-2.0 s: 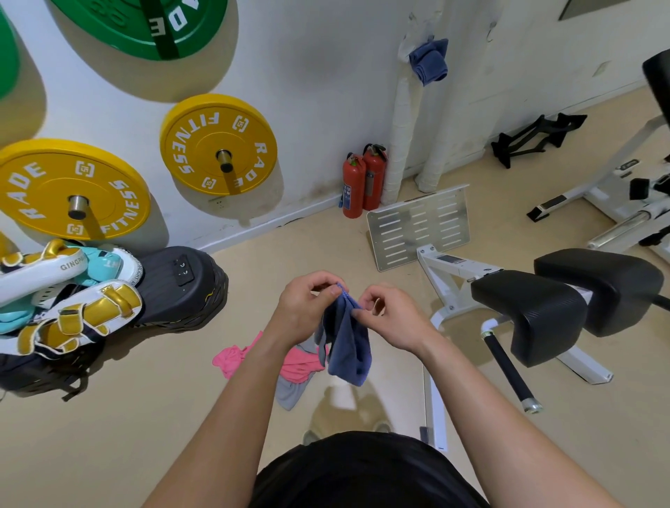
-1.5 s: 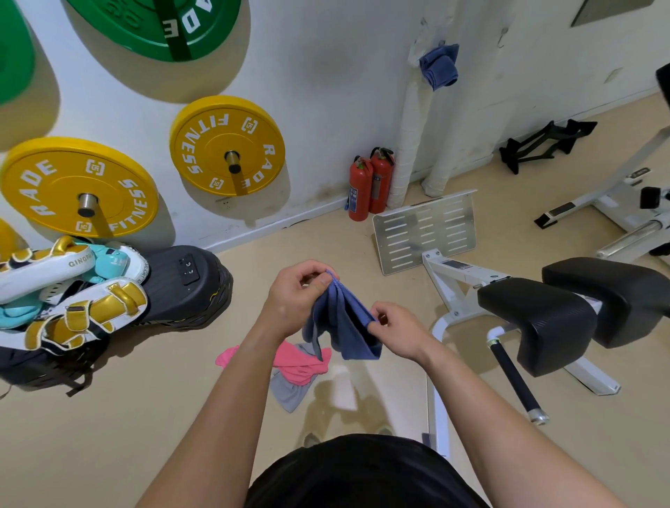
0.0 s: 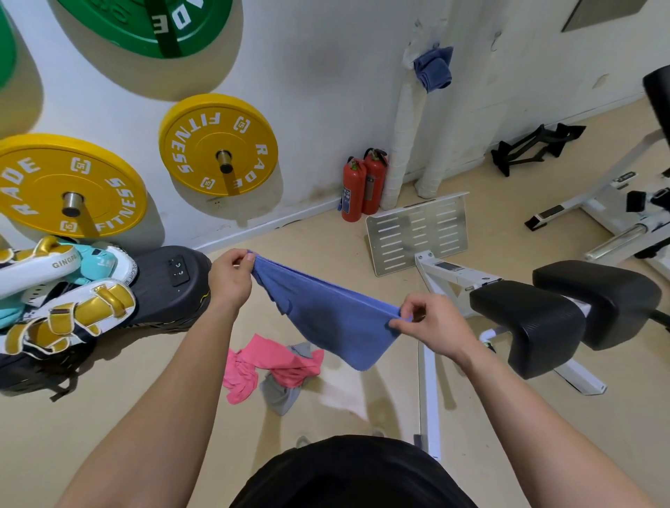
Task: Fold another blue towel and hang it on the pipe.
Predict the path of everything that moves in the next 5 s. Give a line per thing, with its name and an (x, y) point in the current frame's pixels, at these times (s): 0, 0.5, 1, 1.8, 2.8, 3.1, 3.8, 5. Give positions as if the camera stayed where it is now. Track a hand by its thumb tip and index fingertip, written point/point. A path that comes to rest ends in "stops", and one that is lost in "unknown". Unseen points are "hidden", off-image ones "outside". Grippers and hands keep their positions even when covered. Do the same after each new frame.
blue towel: (330, 315) (354, 269) (351, 286) (353, 339) (352, 321) (335, 310) (333, 308) (355, 280)
left hand: (246, 254)/(253, 256) (260, 252)/(268, 259) (258, 255)/(265, 265) (349, 307)/(350, 305) (301, 325)/(298, 316) (308, 307)/(305, 301) (336, 280)/(336, 271) (335, 335)/(338, 327)
right hand: (390, 327)/(409, 327) (435, 238)/(437, 241) (423, 247)/(425, 249) (357, 308)/(350, 304) (371, 296)/(364, 296) (378, 295)/(377, 299) (340, 303)/(344, 282) (366, 212)/(385, 223)

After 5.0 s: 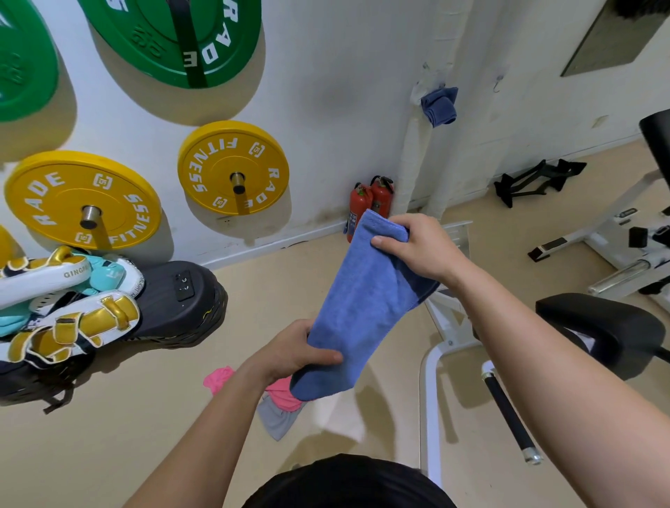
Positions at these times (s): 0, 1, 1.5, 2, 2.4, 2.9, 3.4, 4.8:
blue towel: (361, 302) (353, 328) (356, 336) (348, 318) (344, 322) (330, 322) (322, 304) (459, 124)
left hand: (340, 355)/(342, 347) (286, 302)/(276, 319) (345, 316)/(347, 329) (338, 321)/(357, 305) (334, 334)/(316, 288) (302, 296)/(304, 300) (307, 283)/(310, 297) (449, 106)/(442, 112)
right hand: (375, 238)/(392, 249) (421, 297)/(424, 316) (363, 315)/(362, 321) (346, 331)/(346, 326) (361, 322)/(356, 321) (331, 330)/(341, 305) (339, 285)/(339, 275) (471, 115)/(477, 121)

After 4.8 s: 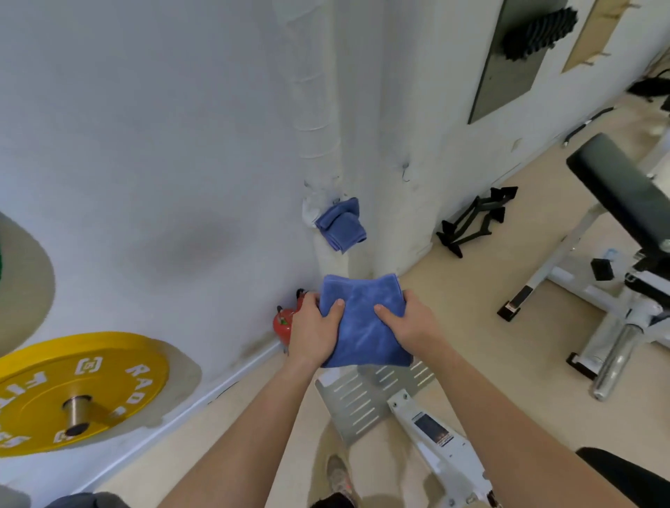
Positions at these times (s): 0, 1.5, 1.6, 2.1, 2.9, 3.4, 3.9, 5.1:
blue towel: (362, 320) (406, 187) (406, 188) (410, 180) (413, 181) (410, 185) (413, 179) (398, 187)
left hand: (339, 298)/(331, 304) (391, 184)/(387, 188) (393, 186)/(388, 190) (400, 171)/(398, 172) (408, 175)/(405, 174) (406, 187)/(401, 182) (404, 170)/(404, 170) (293, 278)/(290, 261)
right hand: (376, 305)/(389, 302) (413, 178)/(414, 178) (413, 179)/(416, 176) (418, 169)/(413, 173) (421, 181)/(412, 172) (415, 186)/(408, 174) (416, 170)/(417, 161) (338, 271)/(343, 258)

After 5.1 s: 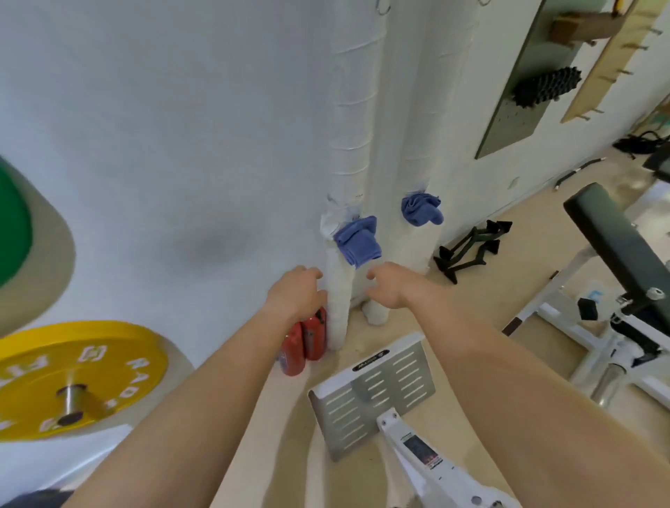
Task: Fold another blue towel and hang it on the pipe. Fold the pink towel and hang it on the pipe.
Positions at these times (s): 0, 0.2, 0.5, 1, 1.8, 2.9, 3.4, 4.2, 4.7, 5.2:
left hand: (322, 291)/(318, 274) (254, 356)/(246, 335) outside outside outside outside unknown
right hand: (367, 289)/(370, 277) (304, 353)/(310, 347) outside outside outside outside unknown

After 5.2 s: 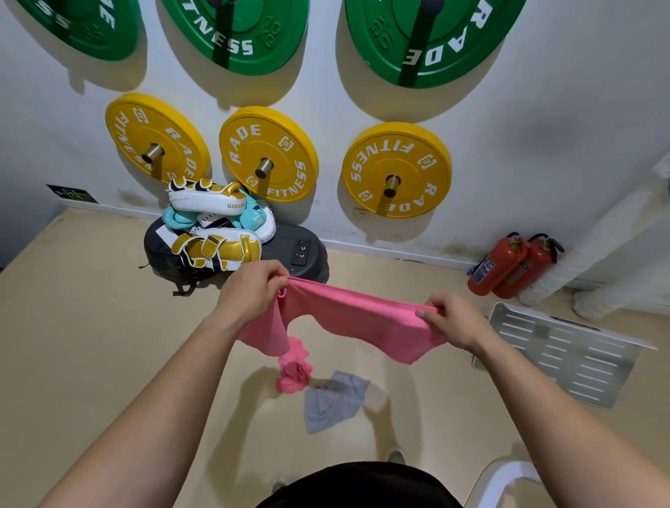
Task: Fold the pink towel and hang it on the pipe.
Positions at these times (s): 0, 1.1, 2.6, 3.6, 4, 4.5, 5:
pink towel: (345, 317) (348, 319) (345, 348) (322, 343) (311, 325) (315, 333) (323, 325)
left hand: (286, 279)/(287, 286) (310, 306)/(302, 304) (338, 308)/(344, 307) (287, 291)/(297, 292) (251, 281)/(258, 279) (247, 273)/(251, 271) (238, 279)/(243, 277)
right hand: (419, 312)/(430, 322) (387, 295)/(394, 287) (341, 318)/(356, 321) (349, 338)/(350, 335) (394, 343)/(393, 339) (398, 334)/(380, 344) (379, 321)/(390, 320)

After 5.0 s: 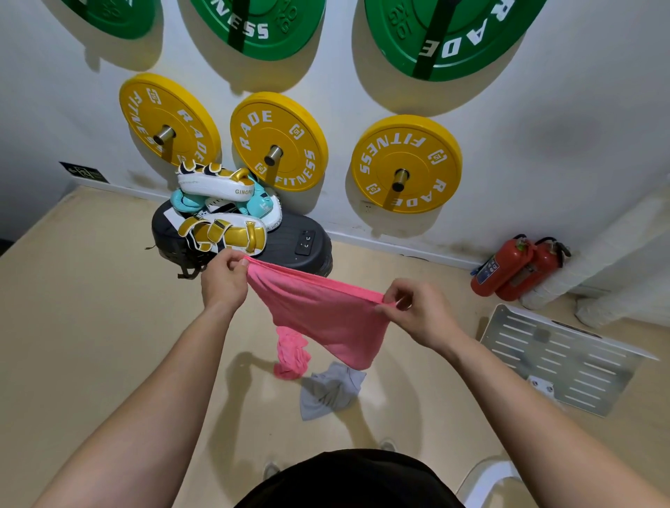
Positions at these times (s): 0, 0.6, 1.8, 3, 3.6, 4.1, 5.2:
pink towel: (322, 310) (335, 297) (323, 332) (322, 329) (331, 316) (324, 309) (336, 335)
left hand: (241, 260)/(246, 258) (279, 275)/(282, 276) (308, 314)/(313, 309) (290, 293)/(298, 287) (313, 290)/(324, 283) (325, 333)/(313, 315) (305, 305)/(299, 322)
right hand: (378, 309)/(388, 308) (396, 264)/(403, 278) (354, 304)/(343, 300) (357, 321)/(359, 332) (355, 319)/(355, 309) (303, 244)/(303, 243) (365, 297)/(370, 313)

